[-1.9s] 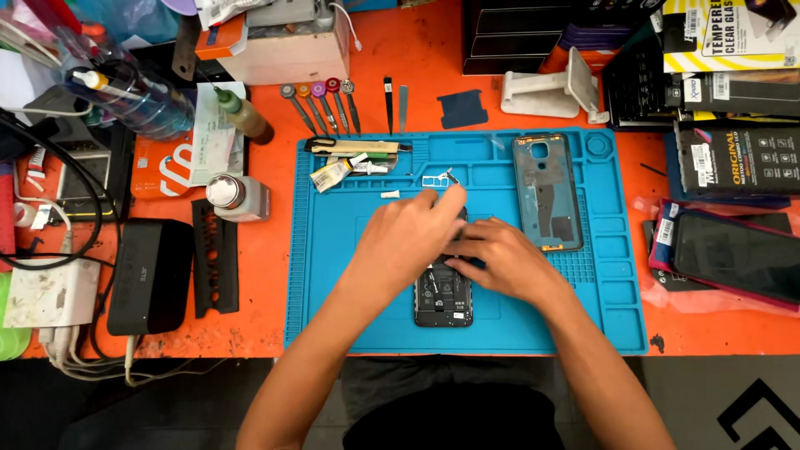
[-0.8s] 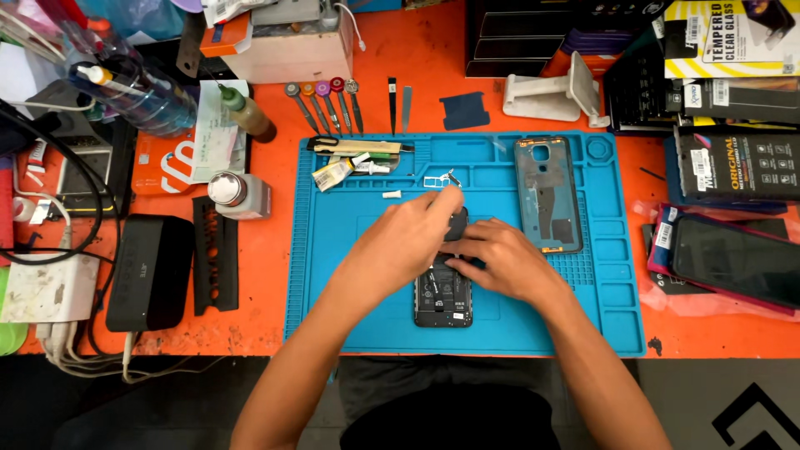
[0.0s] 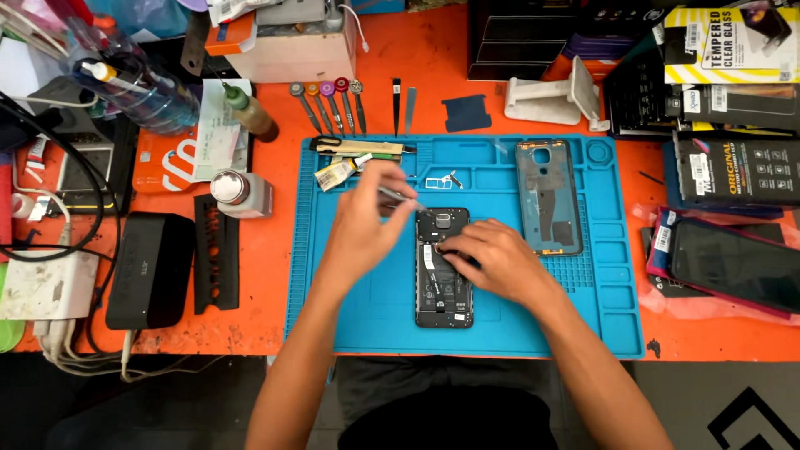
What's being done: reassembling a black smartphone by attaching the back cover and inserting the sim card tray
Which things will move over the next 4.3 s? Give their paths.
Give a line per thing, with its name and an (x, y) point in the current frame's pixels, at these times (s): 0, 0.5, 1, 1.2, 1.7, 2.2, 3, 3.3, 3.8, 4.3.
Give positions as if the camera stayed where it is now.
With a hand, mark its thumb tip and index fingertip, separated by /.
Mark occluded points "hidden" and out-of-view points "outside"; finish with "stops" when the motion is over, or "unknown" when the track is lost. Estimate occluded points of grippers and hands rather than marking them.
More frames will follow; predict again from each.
silver precision screwdriver: (402, 199) (385, 201) (383, 198) (354, 195) (378, 229) (389, 266) stops
left hand: (411, 204)/(405, 176) (391, 203)/(369, 168) (391, 201)/(357, 161) (365, 197)/(327, 163) (395, 225)/(357, 194) (395, 258)/(362, 229) stops
right hand: (448, 256)/(443, 250) (455, 243)/(449, 231) (491, 239)/(486, 227) (482, 245)/(480, 231) (475, 251)/(469, 225) (471, 247)/(467, 225) (465, 235)/(463, 212) stops

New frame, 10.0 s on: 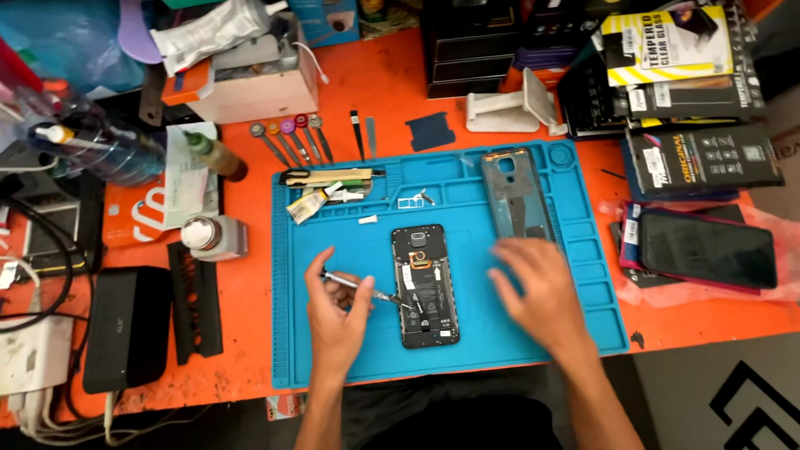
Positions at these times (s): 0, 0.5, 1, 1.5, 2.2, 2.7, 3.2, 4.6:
black smartphone body: (425, 286) (425, 286) (425, 286) (425, 286) (425, 286) (425, 286) (430, 285) (444, 276)
teal phone back cover: (518, 202) (508, 208) (464, 250) (461, 255) (380, 280) (380, 282) stops
silver precision screwdriver: (365, 290) (364, 298) (357, 322) (335, 272) stops
left hand: (368, 281)/(334, 250) (367, 283)/(339, 252) (357, 272)/(348, 226) (381, 273)/(370, 243) (376, 296)/(360, 264) (378, 298)/(363, 265) (381, 297)/(364, 263) (363, 292)/(363, 259)
right hand: (491, 272)/(494, 249) (543, 225)/(545, 227) (499, 269)/(499, 267) (496, 274)/(496, 273) (476, 296)/(474, 263) (482, 285)/(473, 261) (445, 295)/(448, 255) (466, 279)/(458, 251)

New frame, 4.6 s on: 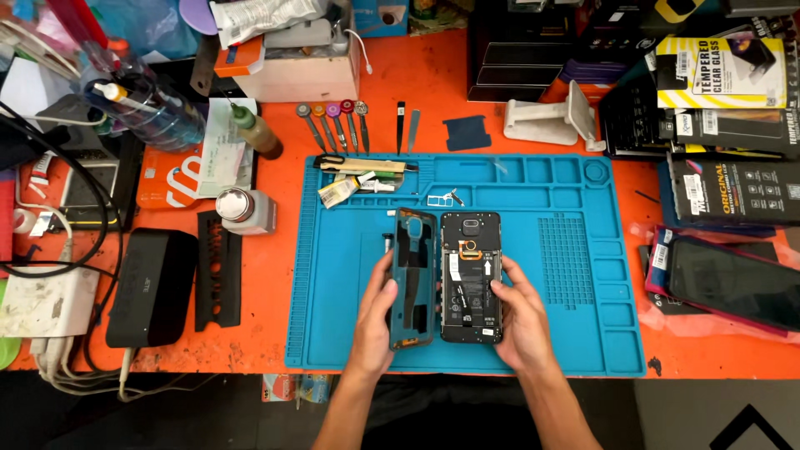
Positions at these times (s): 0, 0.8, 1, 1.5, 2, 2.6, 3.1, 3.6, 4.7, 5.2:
black smartphone body: (471, 278) (468, 276) (464, 275) (481, 274) (495, 276) (461, 282) (458, 289) (457, 287) (465, 291) (522, 262)
teal phone back cover: (414, 279) (415, 281) (427, 282) (415, 282) (452, 305) stops
silver precision screwdriver: (388, 247) (388, 247) (388, 247) (388, 247) (388, 247) (397, 266) (412, 279) (412, 288) (397, 302) (392, 297)
left hand: (392, 282)/(392, 250) (409, 291)/(404, 256) (433, 298)/(424, 253) (399, 284)/(394, 256) (405, 287)/(414, 281) (392, 256)/(377, 213) (408, 271)/(383, 237) (413, 280)/(386, 259) (401, 273)/(383, 247) (380, 241)/(382, 230)
right hand: (494, 283)/(488, 255) (484, 287)/(487, 253) (480, 287)/(483, 253) (496, 288)/(501, 255) (510, 284)/(516, 254) (477, 286)/(486, 251) (477, 282)/(481, 263) (467, 311)/(466, 293) (458, 313)/(486, 287) (523, 271)/(531, 256)

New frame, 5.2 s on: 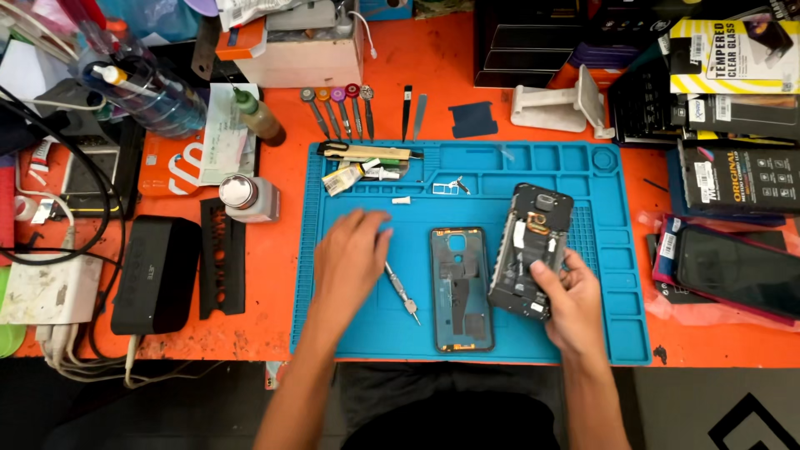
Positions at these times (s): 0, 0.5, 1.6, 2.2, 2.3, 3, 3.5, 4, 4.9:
black smartphone body: (530, 251) (534, 252) (530, 255) (506, 263) (499, 263) (484, 265) (435, 258) (421, 261) (427, 253)
teal phone back cover: (461, 289) (461, 289) (461, 289) (461, 289) (461, 289) (461, 289) (461, 289) (494, 282) (530, 262)
silver precision screwdriver: (399, 286) (399, 286) (405, 265) (402, 256) (406, 255) (406, 254) hidden hidden hidden
left hand: (387, 230)/(388, 218) (416, 225)/(408, 224) (401, 256)/(389, 224) (395, 245)/(384, 209) (402, 247)/(388, 210) (420, 263)/(410, 235) (413, 265)/(413, 241) (403, 268)/(399, 244) (395, 256)/(409, 229)
right hand: (531, 260)/(539, 245) (538, 259)/(545, 247) (531, 264)/(540, 250) (503, 279)/(514, 259) (495, 278)/(506, 258) (487, 278)/(490, 259) (498, 274)/(491, 270) (508, 271)/(514, 272) (550, 263)/(545, 232)

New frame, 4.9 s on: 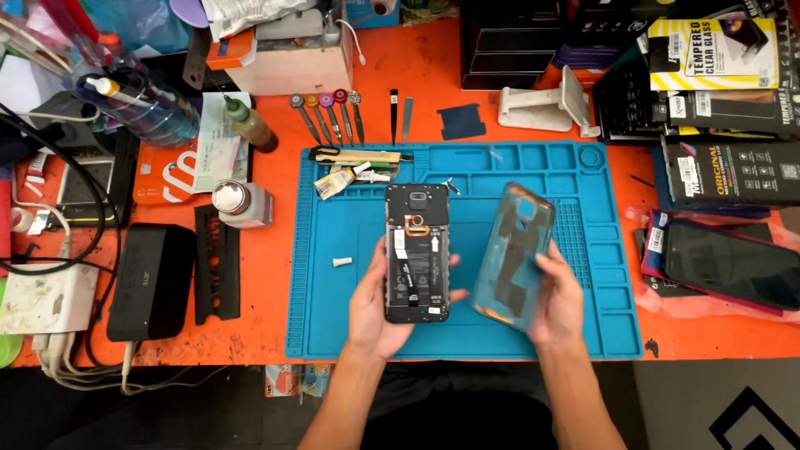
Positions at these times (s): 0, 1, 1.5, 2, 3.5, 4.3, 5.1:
black smartphone body: (416, 252) (451, 261) (455, 262) (440, 260) (446, 262) (458, 265) (455, 261)
teal phone back cover: (514, 256) (461, 257) (462, 257) (487, 255) (450, 254) (460, 256) hidden
left hand: (385, 256)/(398, 229) (459, 281)/(441, 237) (458, 285)/(444, 241) (431, 278)/(423, 241) (448, 287)/(439, 243) (436, 261)/(426, 212) (405, 240)/(408, 230)
right hand: (539, 261)/(535, 230) (465, 272)/(465, 229) (469, 268)/(466, 232) (508, 263)/(498, 236) (457, 274)/(458, 241) (497, 290)/(471, 258) (502, 238)/(500, 224)

